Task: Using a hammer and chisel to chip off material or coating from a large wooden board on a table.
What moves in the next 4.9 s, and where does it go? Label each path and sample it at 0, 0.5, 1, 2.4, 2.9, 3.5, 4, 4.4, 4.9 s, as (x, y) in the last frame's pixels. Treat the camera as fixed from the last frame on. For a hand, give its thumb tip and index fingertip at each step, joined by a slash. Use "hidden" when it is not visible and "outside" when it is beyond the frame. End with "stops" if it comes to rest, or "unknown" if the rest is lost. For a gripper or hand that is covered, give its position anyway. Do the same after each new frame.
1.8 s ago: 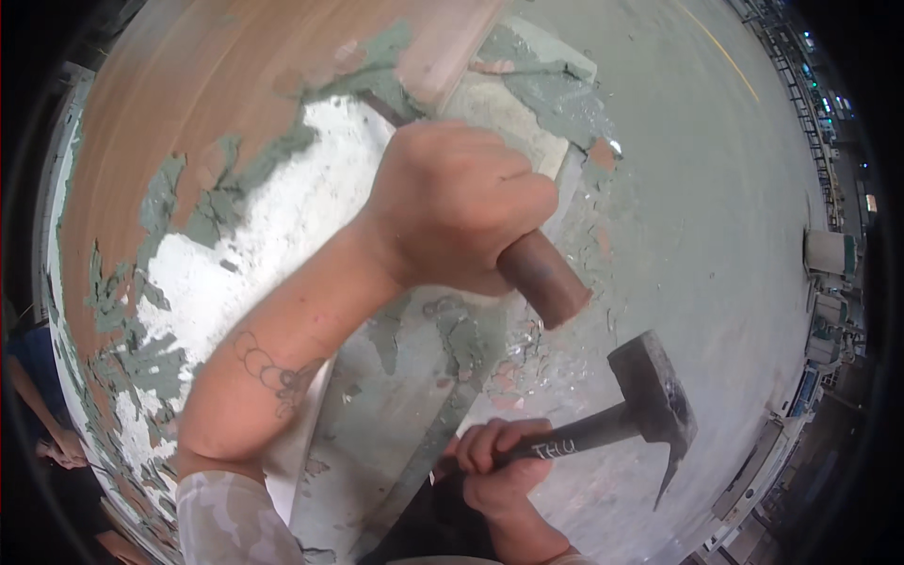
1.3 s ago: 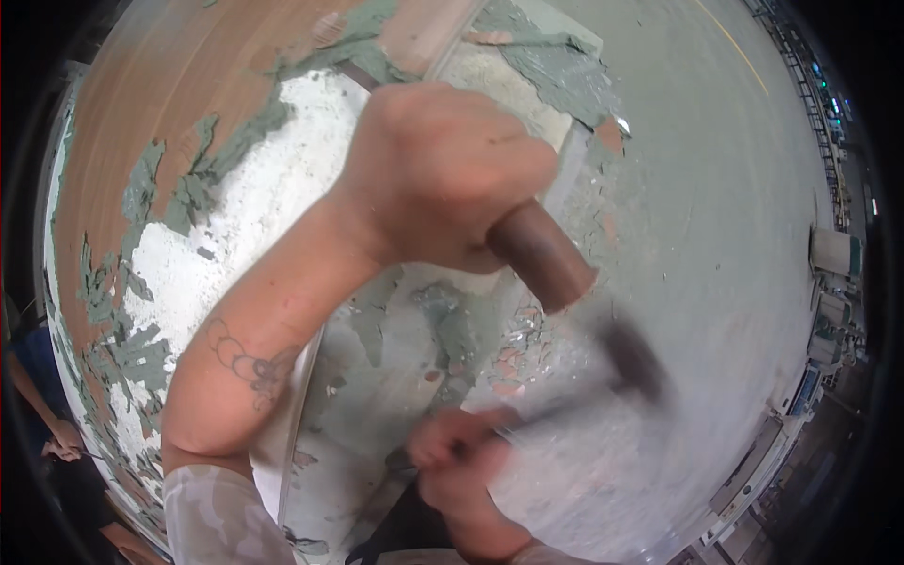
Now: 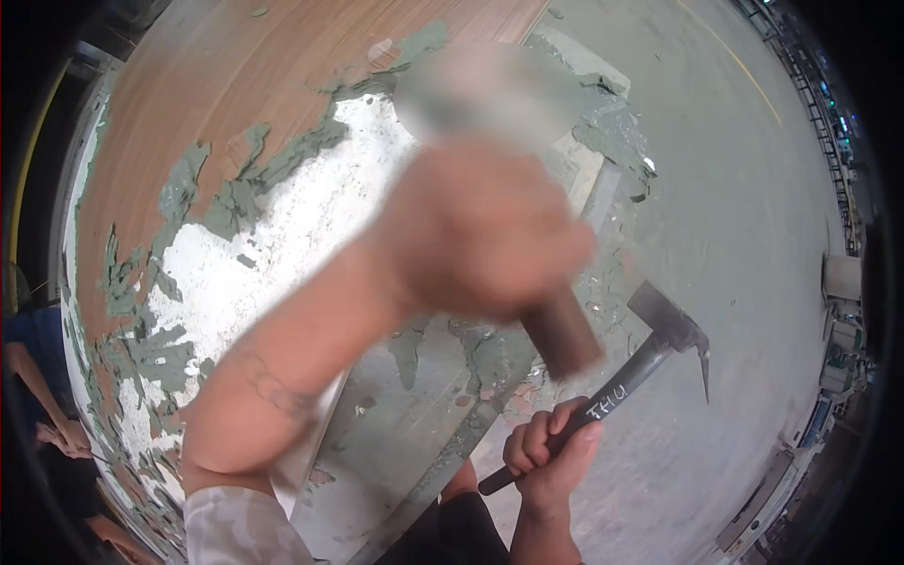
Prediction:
black claw hammer with white lettering: (631, 373) (649, 372) (562, 370) (592, 379) (614, 372) (668, 384) (715, 529) (640, 405) (677, 439)
wooden-handled chisel: (545, 314) (551, 263) (547, 249) (516, 212) (518, 205) (548, 244) (575, 218) (553, 210) (552, 196)
left hand: (535, 263)/(524, 251) (537, 229)/(523, 213) (541, 216)/(521, 199) (525, 191)/(509, 178) (515, 183)/(498, 166) (539, 203)/(524, 194) (554, 184)/(537, 173) (541, 185)/(521, 173) (540, 177)/(512, 159)
right hand: (608, 427)/(553, 426) (623, 434)/(569, 432) (523, 451)/(494, 448) (572, 457)/(508, 449) (567, 452)/(506, 439) (626, 459)/(573, 447) (650, 535)/(600, 495) (564, 449)/(521, 450) (566, 460)/(510, 434)

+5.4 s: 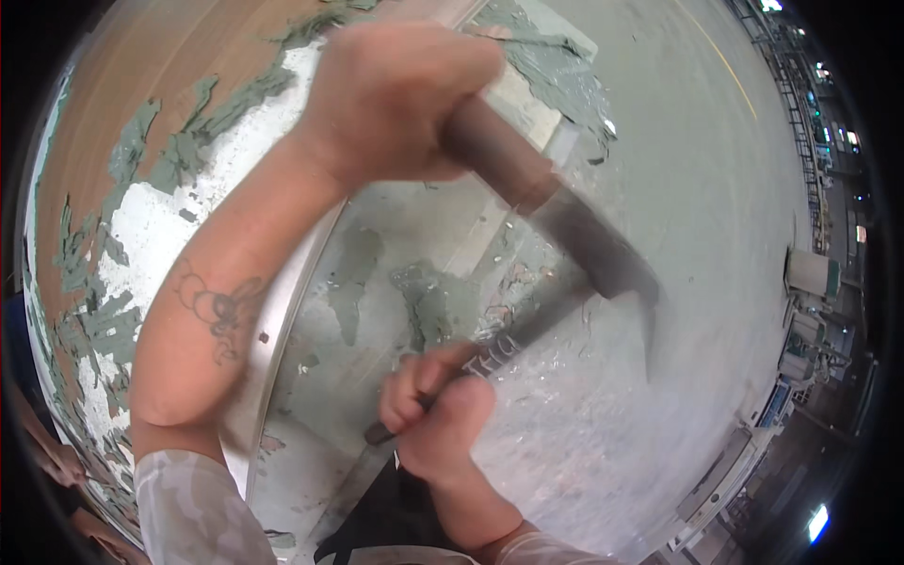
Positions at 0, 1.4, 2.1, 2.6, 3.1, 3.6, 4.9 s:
black claw hammer with white lettering: (544, 315) (690, 489) (562, 318) (634, 314) (694, 322) (625, 341) (558, 363)
wooden-handled chisel: (477, 136) (517, 163) (463, 123) (449, 156) (484, 211) (504, 179) hidden
left hand: (473, 121)/(455, 97) (493, 133)/(471, 113) (451, 105)/(433, 80) (444, 122)/(428, 105) (488, 160)/(465, 151) (493, 150)/(464, 132) unknown
right hand: (512, 407)/(446, 404) (536, 494)/(504, 456) (503, 390)/(458, 390) (584, 382)/(507, 372) (658, 384)/(572, 376) (567, 438)/(517, 410) (536, 452)/(505, 432)

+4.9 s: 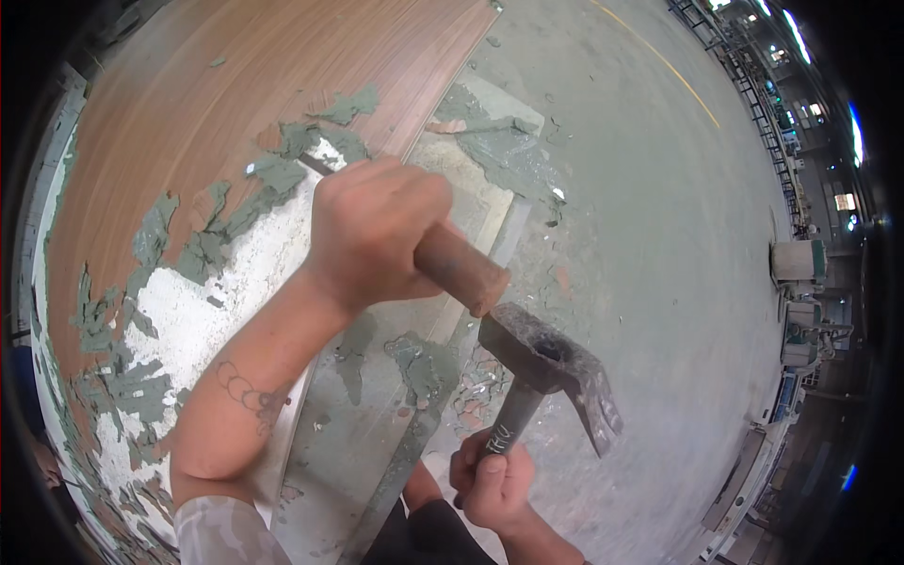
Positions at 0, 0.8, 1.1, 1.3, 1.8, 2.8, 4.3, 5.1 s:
black claw hammer with white lettering: (521, 401) (529, 373) (595, 381) (599, 372) (534, 424) (490, 340) (561, 351) (551, 357)
wooden-handled chisel: hidden (425, 248) (453, 297) (440, 264) (419, 256) (395, 250) (440, 240) (440, 222)
right hand: (509, 470)/(487, 461) (504, 441)/(476, 440) (553, 446)/(501, 432) (559, 438)/(509, 425) (467, 456)/(439, 457) (491, 420)/(466, 439) (548, 401)/(507, 417) (529, 383)/(464, 413)

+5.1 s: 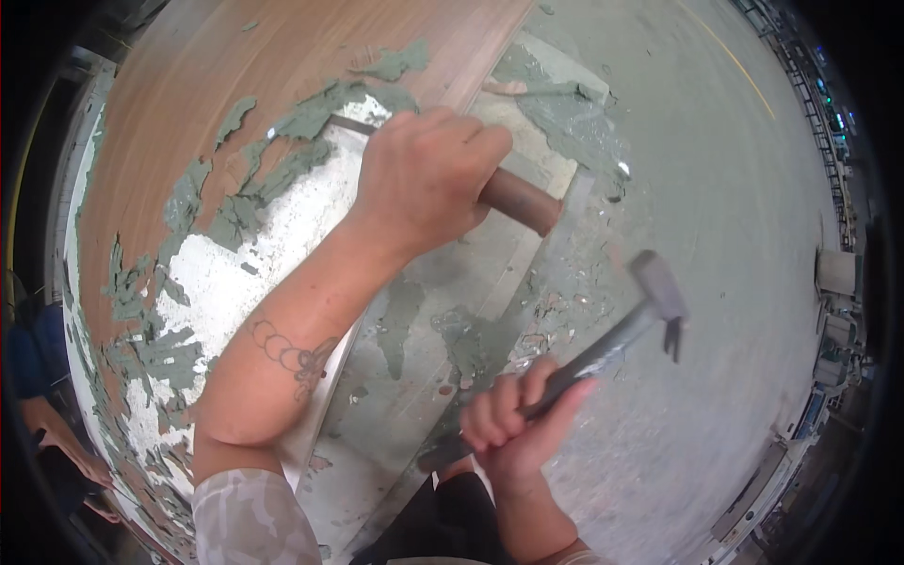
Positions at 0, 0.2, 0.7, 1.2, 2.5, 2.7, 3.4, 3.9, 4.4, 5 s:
black claw hammer with white lettering: (607, 347) (602, 334) (591, 345) (594, 346) (563, 309) (571, 351) (727, 418) (628, 323) (594, 340) (506, 295)
wooden-handled chisel: (499, 189) (497, 192) (477, 195) (470, 186) (437, 169) (433, 180) (460, 228) (425, 203) (432, 189) (413, 191)
left hand: (474, 175)/(474, 167) (472, 175)/(471, 168) (462, 180)/(460, 173) (452, 173)/(451, 165) (443, 149)/(432, 146) (440, 153)/(421, 153) (476, 213)/(458, 216) (428, 197)/(422, 178) (410, 211)/(433, 159) (408, 218)/(426, 148)
right hand: (581, 374)/(509, 400) (563, 377)/(492, 403) (558, 388)/(491, 407) (556, 382)/(487, 395) (538, 349)/(480, 371) (567, 396)/(532, 424) (719, 444)/(694, 468) (649, 369)/(608, 409) (548, 359)/(500, 372) (509, 346)/(470, 367)

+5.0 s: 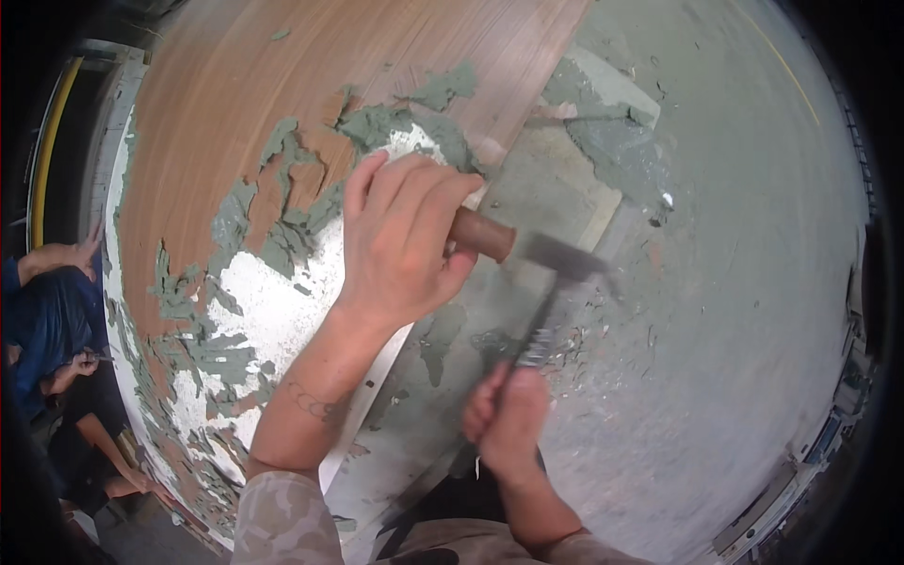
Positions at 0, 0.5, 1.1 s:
black claw hammer with white lettering: (544, 322) (509, 328) (584, 343)
wooden-handled chisel: (465, 227) (438, 217) (454, 226)
left hand: (458, 248)/(480, 189) (463, 234)/(448, 149) (474, 236)/(450, 175)
right hand: (541, 371)/(505, 383) (497, 381)/(464, 389) (558, 373)/(523, 384)

